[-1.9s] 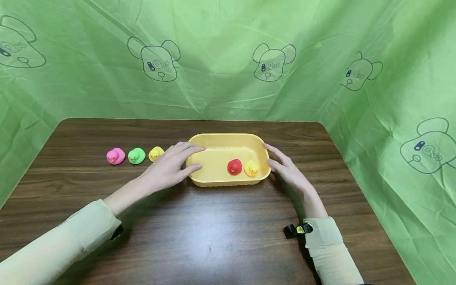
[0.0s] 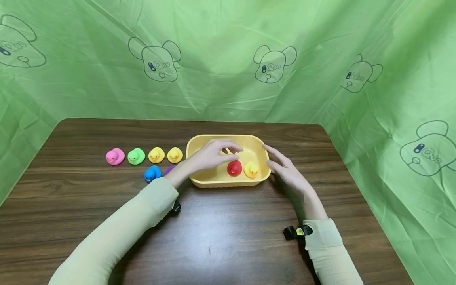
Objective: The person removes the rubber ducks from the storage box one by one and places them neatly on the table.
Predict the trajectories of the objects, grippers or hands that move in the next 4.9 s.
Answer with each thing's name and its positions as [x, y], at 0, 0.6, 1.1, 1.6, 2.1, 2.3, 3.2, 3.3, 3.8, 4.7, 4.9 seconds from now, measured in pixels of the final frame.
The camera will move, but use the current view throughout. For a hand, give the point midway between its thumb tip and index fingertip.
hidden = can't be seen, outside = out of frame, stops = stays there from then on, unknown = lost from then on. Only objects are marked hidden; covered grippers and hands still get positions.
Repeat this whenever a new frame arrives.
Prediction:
red rubber duck: [234, 168] [234, 168] [235, 168] [235, 168] [235, 164] [235, 162] [227, 156] [225, 156] [216, 156] [195, 156] [188, 157]
left hand: [239, 155] [240, 163] [239, 170] [238, 171] [239, 168] [239, 165] [230, 159] [229, 158] [220, 159] [197, 160] [191, 160]

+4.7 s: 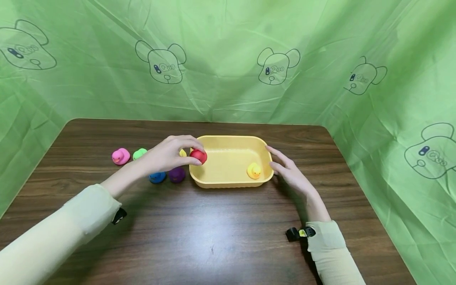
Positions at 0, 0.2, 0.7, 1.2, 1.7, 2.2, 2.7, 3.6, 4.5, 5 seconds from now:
red rubber duck: [199, 157] [192, 157] [178, 160] [163, 163] [150, 164] [140, 166] [138, 170] [139, 175] stops
left hand: [201, 160] [195, 160] [180, 164] [163, 165] [150, 165] [140, 168] [136, 171] [138, 177] [138, 176] [138, 170]

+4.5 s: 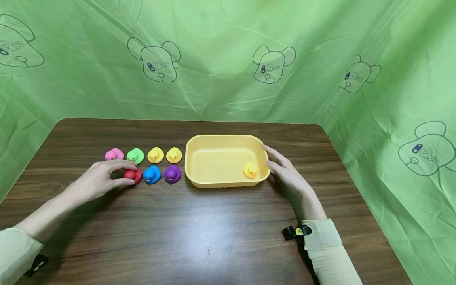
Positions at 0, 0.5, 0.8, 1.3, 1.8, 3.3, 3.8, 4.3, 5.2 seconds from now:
left hand: [132, 176] [132, 170] [133, 167] [146, 160] [162, 156] [228, 156] [245, 159] [253, 159] [257, 163]

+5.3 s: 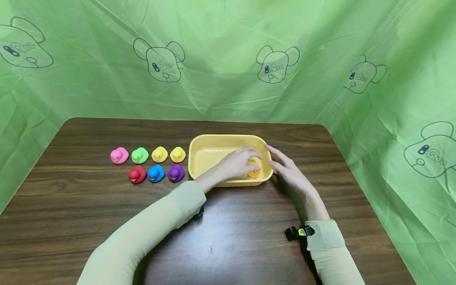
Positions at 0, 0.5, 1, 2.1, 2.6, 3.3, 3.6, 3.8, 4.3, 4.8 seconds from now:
yellow rubber duck: [254, 169] [255, 169] [255, 169] [241, 161] [232, 159] [220, 158] [214, 157] [211, 157] [197, 158] [184, 159]
left hand: [261, 164] [263, 169] [261, 172] [248, 164] [238, 164] [224, 161] [218, 160] [215, 161] [200, 161] [187, 162]

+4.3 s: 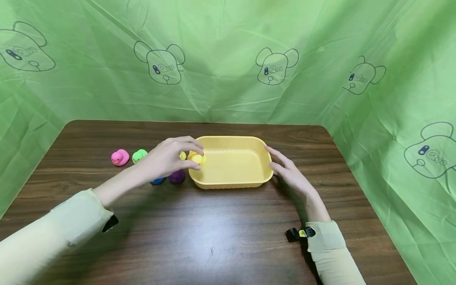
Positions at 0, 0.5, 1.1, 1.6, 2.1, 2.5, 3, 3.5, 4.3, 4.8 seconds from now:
yellow rubber duck: [197, 159] [184, 161] [168, 163] [152, 164] [136, 165] [124, 167] [118, 171] [116, 175] stops
left hand: [200, 162] [187, 163] [169, 164] [153, 164] [136, 166] [124, 168] [118, 171] [112, 175] stops

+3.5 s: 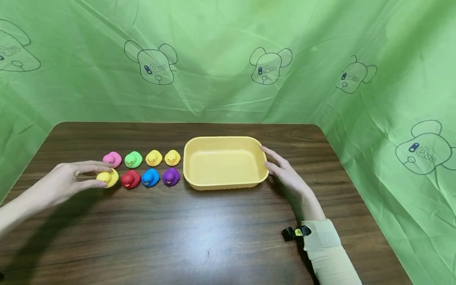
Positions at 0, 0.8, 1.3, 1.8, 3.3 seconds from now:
left hand: [104, 178] [107, 180] [107, 179] [107, 179] [144, 172]

